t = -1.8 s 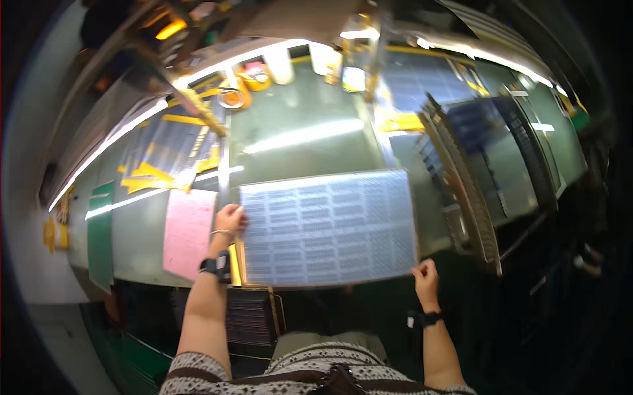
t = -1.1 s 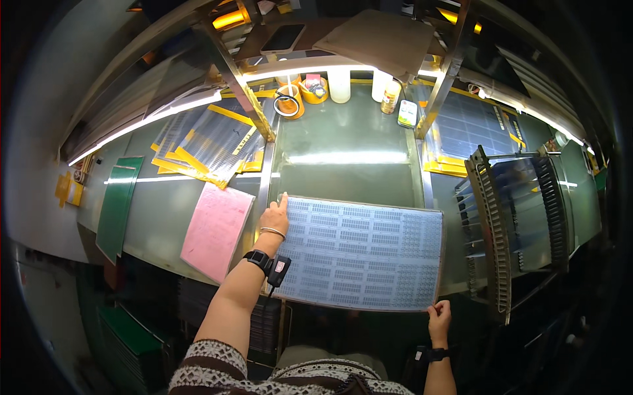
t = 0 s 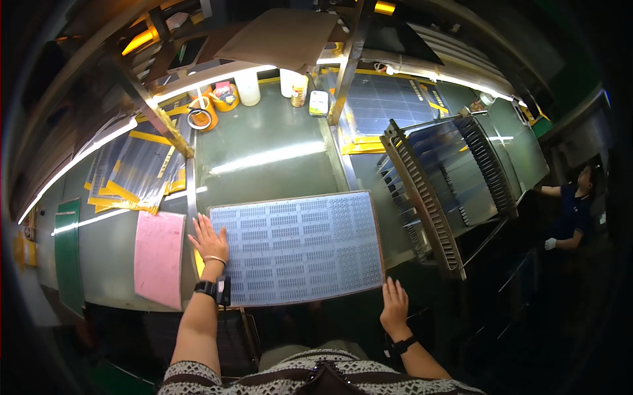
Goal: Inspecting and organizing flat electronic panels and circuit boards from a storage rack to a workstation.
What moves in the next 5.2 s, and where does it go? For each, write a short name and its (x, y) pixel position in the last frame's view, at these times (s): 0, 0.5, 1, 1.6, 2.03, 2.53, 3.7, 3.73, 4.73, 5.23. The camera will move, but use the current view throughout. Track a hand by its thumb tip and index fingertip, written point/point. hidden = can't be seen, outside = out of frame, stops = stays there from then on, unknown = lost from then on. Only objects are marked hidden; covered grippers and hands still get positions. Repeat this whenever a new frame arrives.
large panel with grid-patterned film: (299, 249) (302, 247) (266, 190) (171, 212) hidden hidden hidden hidden hidden hidden
copper-edged panel with black block pattern: hidden (105, 108) (105, 108) (105, 108) (105, 108) (105, 108) (132, 272) (139, 269) (129, 273) (129, 273)
small copper-edged pale blue panel: hidden hidden hidden hidden hidden hidden (231, 203) (229, 205) (161, 251) (160, 259)
transparent film with black stripes: hidden hidden hidden hidden hidden hidden (231, 203) (229, 205) (161, 251) (160, 259)
left hand: (222, 230)/(204, 216) (231, 293)/(239, 302) (151, 283)/(162, 284) (193, 303)/(201, 303) outside (161, 342)/(168, 336) (155, 306)/(155, 298) (159, 303)/(160, 296) (192, 275)/(170, 259) (324, 252)/(317, 224)
right hand: (387, 300)/(388, 284) (391, 278)/(385, 277) (436, 267)/(444, 247) (141, 63)/(144, 65) (116, 134)/(112, 131) (130, 140)/(127, 140) (307, 228)/(303, 225) (305, 230)/(301, 228) (493, 196)/(495, 191) (486, 186)/(486, 188)

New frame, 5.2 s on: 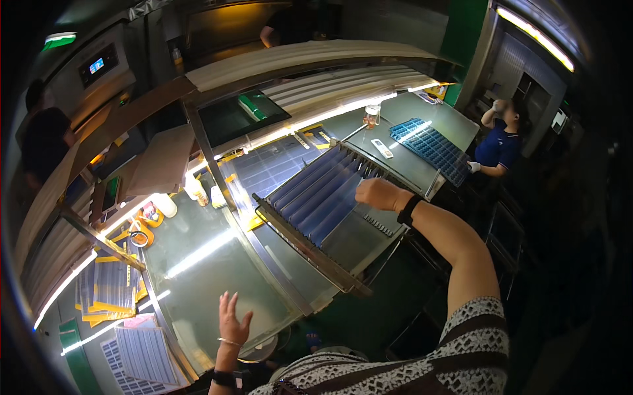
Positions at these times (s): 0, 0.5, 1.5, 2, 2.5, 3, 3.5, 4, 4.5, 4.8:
blank pale blue panel: (341, 209) (340, 193) (341, 189) (221, 294) (236, 317) (233, 313) stops
slotted metal rack with pale blue panels: (334, 212) (334, 212) (334, 212) (334, 212) (334, 212) (334, 212) (344, 215) (412, 252) (427, 326) (390, 318)
left hand: (248, 314)/(233, 296) (263, 300)/(252, 286) (247, 317)/(240, 308) (232, 340)/(241, 333) (235, 349)/(246, 350) (238, 294)/(252, 296) (267, 235)/(276, 241) (357, 277)/(354, 272) (382, 336)/(377, 341) (346, 337)/(348, 345)
right hand: (365, 198)/(366, 199) (388, 145)/(381, 140) (380, 130)/(381, 129) (213, 264)/(218, 258) (286, 330)/(287, 325) (443, 237)/(439, 234) (393, 194)/(400, 184) (470, 268)/(470, 261) (479, 341)/(479, 341) (439, 309)/(441, 308)

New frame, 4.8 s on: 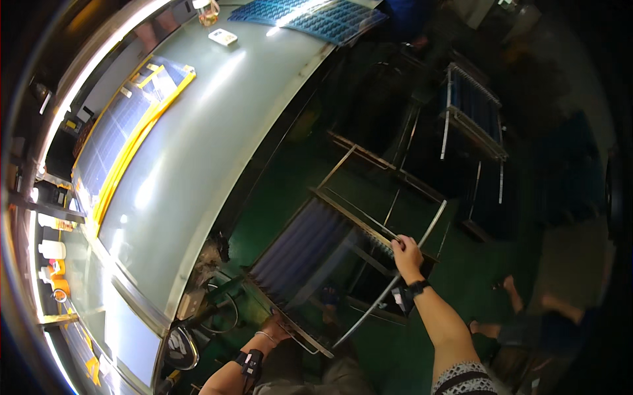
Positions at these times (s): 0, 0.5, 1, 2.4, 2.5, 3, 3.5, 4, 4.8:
slotted metal rack with pale blue panels: (326, 267) (296, 250) (299, 253) (379, 285) (392, 285) (392, 284) (391, 283) (383, 273) (348, 238)
slotted metal rack with dark panels: (388, 286) (388, 286) (388, 286) (388, 286) (388, 286) (388, 286) (383, 279) (366, 270) (357, 258)
left hand: (276, 309)/(286, 314) (254, 285)/(269, 295) (261, 285)/(274, 293) (316, 277)/(323, 285) (338, 278)/(344, 286) (325, 277)/(324, 281) (333, 297)/(336, 302) (311, 289)/(313, 292) (273, 371)/(275, 368)
right hand: (395, 243)/(399, 239) (339, 219)/(343, 216) (336, 229)/(342, 217) (419, 316)/(420, 311) (430, 315)/(432, 311) (436, 337)/(435, 334) (405, 333)/(407, 327) (386, 325)/(386, 319) (343, 350)/(337, 350)

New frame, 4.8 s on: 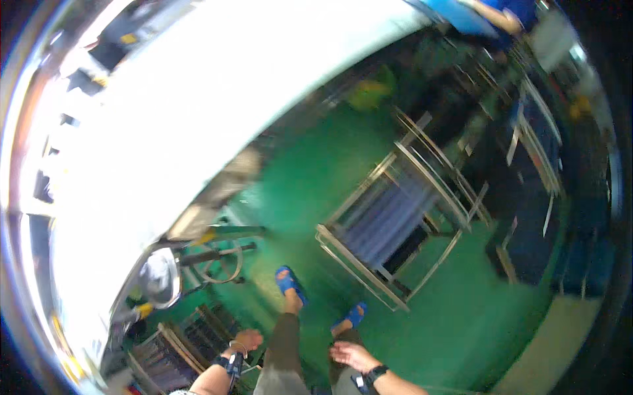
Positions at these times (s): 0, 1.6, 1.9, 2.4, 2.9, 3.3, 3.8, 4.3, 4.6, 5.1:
small copper-edged pale blue panel: hidden (99, 314) (91, 315) (88, 323) (86, 329) (87, 324) (73, 316) (59, 322) (47, 324) (92, 334)
transparent film with black stripes: hidden hidden hidden hidden hidden hidden hidden hidden (54, 319) (101, 328)
transparent film with black stripes: hidden (109, 311) (102, 311) (100, 321) (98, 328) (99, 324) (85, 312) (67, 317) hidden hidden
left hand: (255, 341)/(258, 338) (135, 342)/(143, 343) (140, 343)/(148, 345) (119, 353)/(120, 339) (120, 351)/(123, 342) (113, 353)/(116, 344) (106, 348)/(106, 339) (88, 352)/(73, 343) (71, 341)/(70, 335) (114, 342)/(119, 334)
right hand: (344, 343)/(336, 341) (121, 333)/(117, 329) (129, 347)/(118, 340) (128, 359)/(120, 350) (124, 355)/(111, 344) (109, 329)/(115, 322) (101, 303)/(103, 304) (50, 278)/(56, 280) unknown

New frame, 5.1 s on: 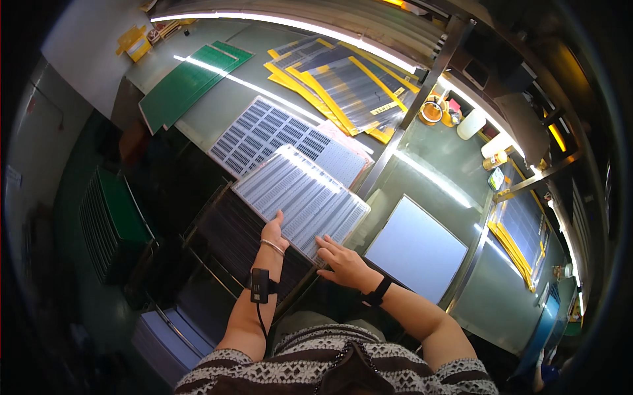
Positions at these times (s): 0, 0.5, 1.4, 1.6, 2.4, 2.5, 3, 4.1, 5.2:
small copper-edged pale blue panel: (300, 200) (297, 203) (294, 189) (307, 182) (318, 191) stops
transparent film with black stripes: (300, 200) (297, 203) (354, 204) (380, 235) (413, 252) (412, 251) (411, 250) (413, 254) (410, 262)
left hand: (279, 209)/(288, 209) (275, 210)/(287, 209) (268, 206)/(264, 205) (309, 200)/(331, 210) (390, 220)/(389, 221) (388, 220)/(387, 221) (384, 218)/(383, 218) (389, 211)/(395, 196) (366, 251)/(358, 230)
right hand: (322, 272)/(324, 255) (322, 255)/(325, 251) (422, 270)/(430, 255) (416, 294)/(422, 282) (427, 308)/(429, 312) (427, 308)/(429, 312) (427, 307)/(431, 311) (431, 306)/(444, 297) (427, 320)/(433, 306)

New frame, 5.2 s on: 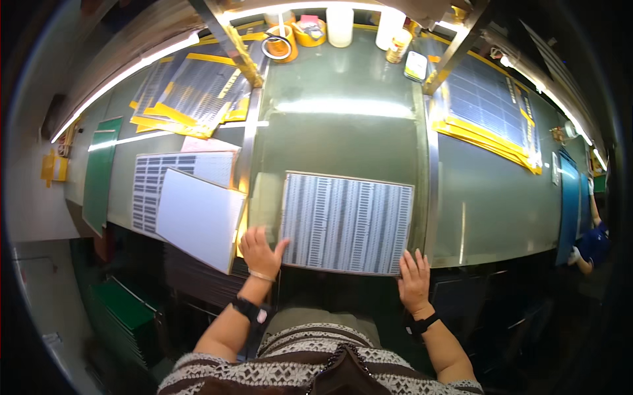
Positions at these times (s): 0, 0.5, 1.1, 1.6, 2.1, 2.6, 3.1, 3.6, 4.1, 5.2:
small copper-edged pale blue panel: (201, 217) (201, 217) (207, 218) (184, 221) (214, 229) (210, 213) (199, 218) stops
blank pale blue panel: (346, 224) (341, 225) (352, 207) stops
transparent film with black stripes: hidden hidden hidden (177, 226) (208, 234) (123, 193) (320, 232) (351, 210) stops
left hand: (287, 241)/(263, 226) (272, 256)/(276, 267) (217, 268)/(223, 268) (196, 263)/(215, 245) (194, 270)/(220, 245) (204, 243)/(209, 237) (257, 224)/(265, 224) (292, 181)/(295, 182) (293, 174)/(296, 175) (289, 183)/(291, 160)
right hand: (406, 277)/(404, 259) (411, 256)/(404, 249) (369, 209)/(368, 205) (229, 266)/(216, 251) (237, 275)/(239, 266) (235, 223)/(228, 226) (387, 261)/(392, 251) (411, 254)/(414, 255) stops

